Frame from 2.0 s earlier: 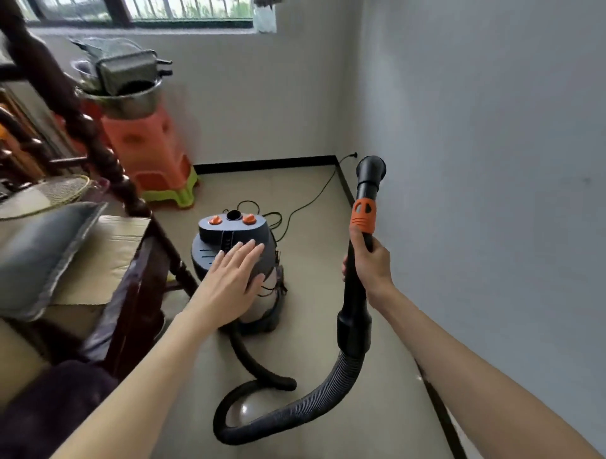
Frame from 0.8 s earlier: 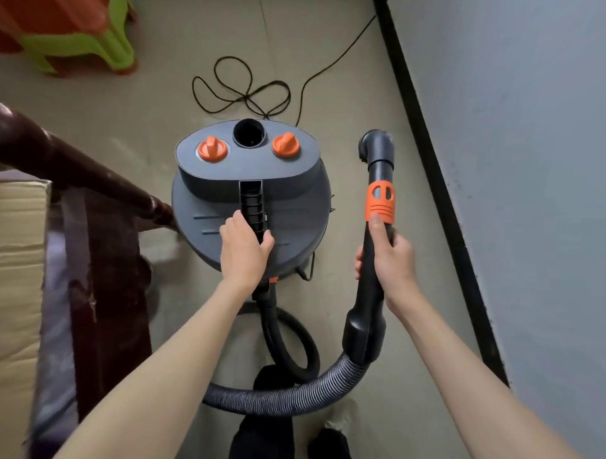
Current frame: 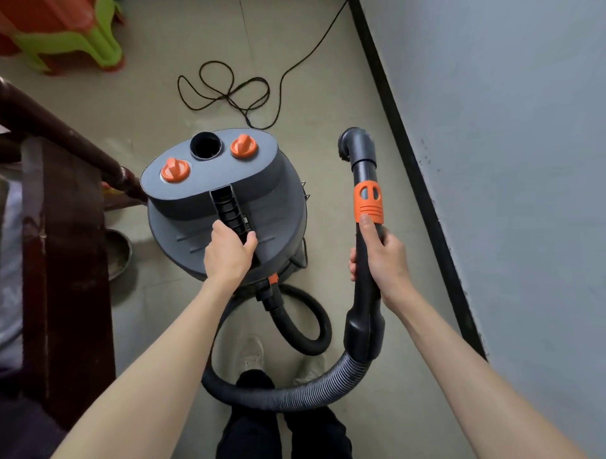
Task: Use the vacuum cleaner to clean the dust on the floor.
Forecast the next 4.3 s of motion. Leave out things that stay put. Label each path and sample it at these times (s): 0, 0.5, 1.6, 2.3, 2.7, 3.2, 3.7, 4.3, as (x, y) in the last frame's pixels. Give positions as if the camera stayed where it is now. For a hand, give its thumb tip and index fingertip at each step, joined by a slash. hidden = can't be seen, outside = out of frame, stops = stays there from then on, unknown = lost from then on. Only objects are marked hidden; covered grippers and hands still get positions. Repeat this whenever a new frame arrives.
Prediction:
grey vacuum canister with orange knobs: (227, 208) (257, 276) outside hidden hidden hidden hidden hidden
black and orange vacuum wand with hose: (367, 246) (420, 345) outside hidden hidden hidden hidden hidden
left hand: (250, 230)/(224, 231) (289, 304)/(260, 304) outside/(326, 442) unknown
right hand: (359, 213)/(358, 236) (409, 312)/(404, 332) outside unknown

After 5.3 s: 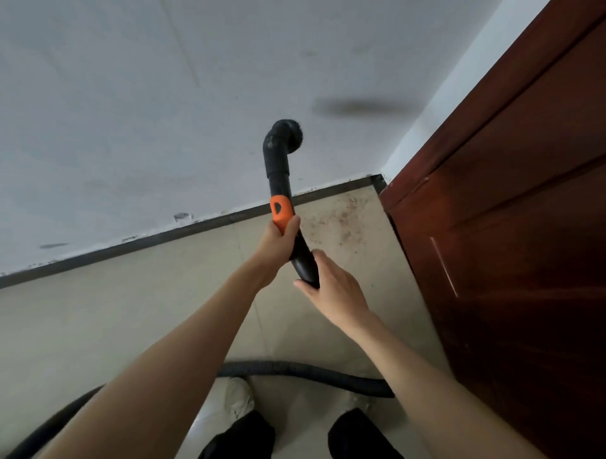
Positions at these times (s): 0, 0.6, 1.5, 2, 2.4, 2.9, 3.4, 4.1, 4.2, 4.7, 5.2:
black and orange vacuum wand with hose: (287, 229) (287, 277) (304, 258) (328, 251) (349, 244) (336, 249) (296, 266) (313, 266) (319, 264) (348, 257) (354, 250)
left hand: (297, 217)/(293, 227) (289, 265)/(289, 269) (302, 244)/(298, 249) (325, 236)/(322, 241) (350, 231)/(346, 236) (338, 238)/(335, 239) (296, 252)/(293, 257) (312, 252)/(309, 258) (317, 250)/(315, 256) (347, 240)/(344, 246) (353, 234)/(352, 240)
right hand: (295, 276)/(309, 258) (310, 300)/(320, 291) (323, 279)/(331, 270) (344, 272)/(353, 269) (358, 265)/(367, 265) (342, 267)/(350, 269) (310, 287)/(321, 283) (324, 285)/(334, 286) (329, 282)/(340, 285) (355, 272)/(364, 277) (360, 265)/(368, 272)

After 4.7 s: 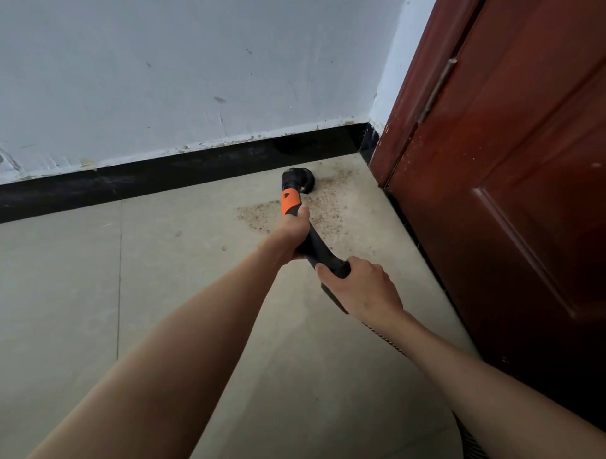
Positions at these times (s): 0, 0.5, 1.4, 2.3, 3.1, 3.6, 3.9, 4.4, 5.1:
black and orange vacuum wand with hose: (306, 237) (319, 223) (188, 285) (277, 261) (342, 249) (254, 259) (213, 289) (240, 302) (337, 273)
left hand: (305, 206)/(303, 225) (315, 194)/(317, 213) (189, 255)/(196, 269) (276, 233)/(277, 248) (338, 217)/(336, 234) (251, 227)/(250, 239) (209, 254)/(212, 267) (238, 268)/(242, 281) (331, 237)/(324, 254)
right hand: (317, 261)/(339, 278) (328, 248)/(347, 265) (202, 319)/(239, 328) (290, 290)/(320, 310) (355, 277)/(373, 300) (263, 286)/(291, 300) (223, 322)/(256, 329) (253, 345)/(291, 358) (353, 304)/(376, 331)

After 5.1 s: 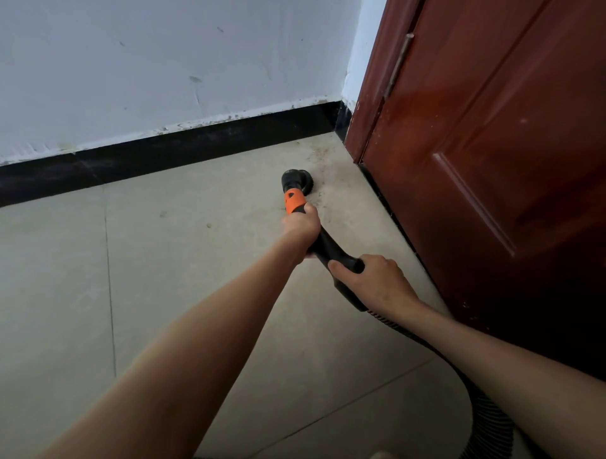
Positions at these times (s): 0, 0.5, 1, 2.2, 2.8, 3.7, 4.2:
black and orange vacuum wand with hose: (314, 237) (322, 229) (217, 251) (311, 256) (321, 241) (334, 263) (328, 257)
left hand: (308, 205)/(304, 223) (318, 197)/(312, 214) (219, 214)/(215, 228) (309, 225)/(301, 241) (322, 212)/(317, 225) (327, 227)/(330, 248) (321, 223)/(323, 240)
right hand: (329, 259)/(351, 282) (333, 251)/(350, 267) (229, 280)/(258, 285) (321, 281)/(347, 292) (328, 266)/(351, 279) (351, 294)/(374, 306) (338, 286)/(361, 278)

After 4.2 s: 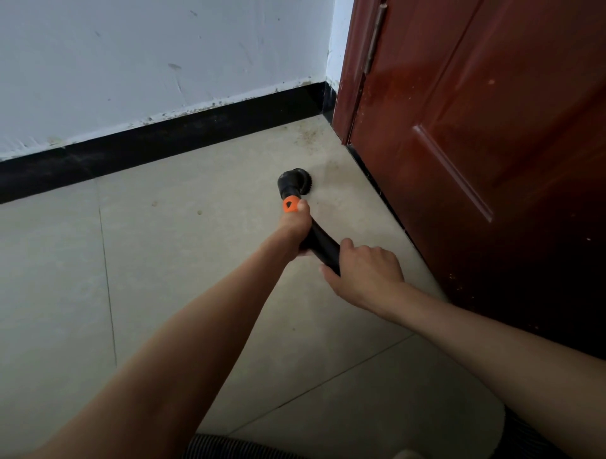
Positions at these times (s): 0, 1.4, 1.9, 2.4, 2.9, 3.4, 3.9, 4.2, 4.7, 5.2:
black and orange vacuum wand with hose: (312, 234) (352, 247) (300, 285) (336, 287) (355, 288) (355, 238) (318, 198) (304, 178) (319, 163) (322, 156)
left hand: (304, 202)/(308, 219) (355, 223)/(356, 246) (293, 259)/(302, 274) (336, 258)/(342, 280) (352, 258)/(357, 276) (351, 210)/(361, 231) (307, 165)/(315, 187) (294, 155)/(296, 170) (311, 139)/(309, 155) (317, 130)/(316, 146)
right hand: (319, 260)/(343, 252) (353, 270)/(381, 274) (314, 318)/(338, 309) (345, 319)/(374, 314) (362, 319)/(392, 318) (357, 261)/(383, 270) (339, 231)/(350, 229) (320, 202)/(329, 203) (330, 188)/(340, 190) (328, 177)/(339, 184)

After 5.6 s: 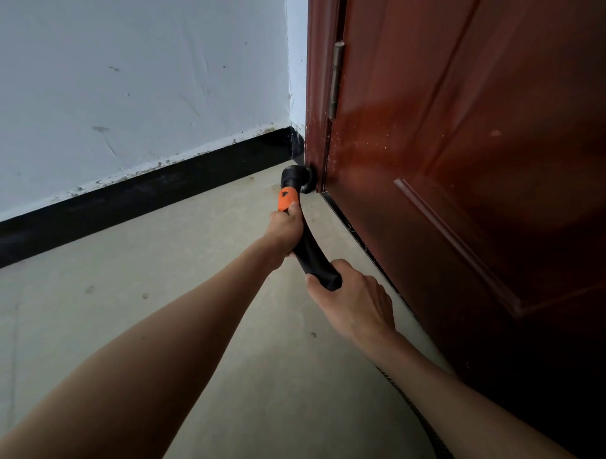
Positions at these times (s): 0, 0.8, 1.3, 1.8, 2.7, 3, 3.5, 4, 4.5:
black and orange vacuum wand with hose: (301, 237) (310, 286) (269, 270) (271, 233) (279, 251) (288, 221) (294, 251) (279, 317) (239, 327)
left hand: (294, 201)/(293, 218) (301, 244)/(305, 266) (261, 233)/(261, 247) (269, 203)/(268, 218) (271, 215)/(270, 232) (281, 188)/(279, 206) (290, 217)/(290, 233) (277, 278)/(281, 293) (222, 286)/(238, 303)
right hand: (309, 271)/(324, 275) (325, 333)/(346, 340) (282, 308)/(301, 308) (274, 266)/(291, 272) (287, 286)/(305, 292) (290, 248)/(305, 255) (293, 287)/(314, 293) (288, 368)/(317, 367) (266, 374)/(284, 385)

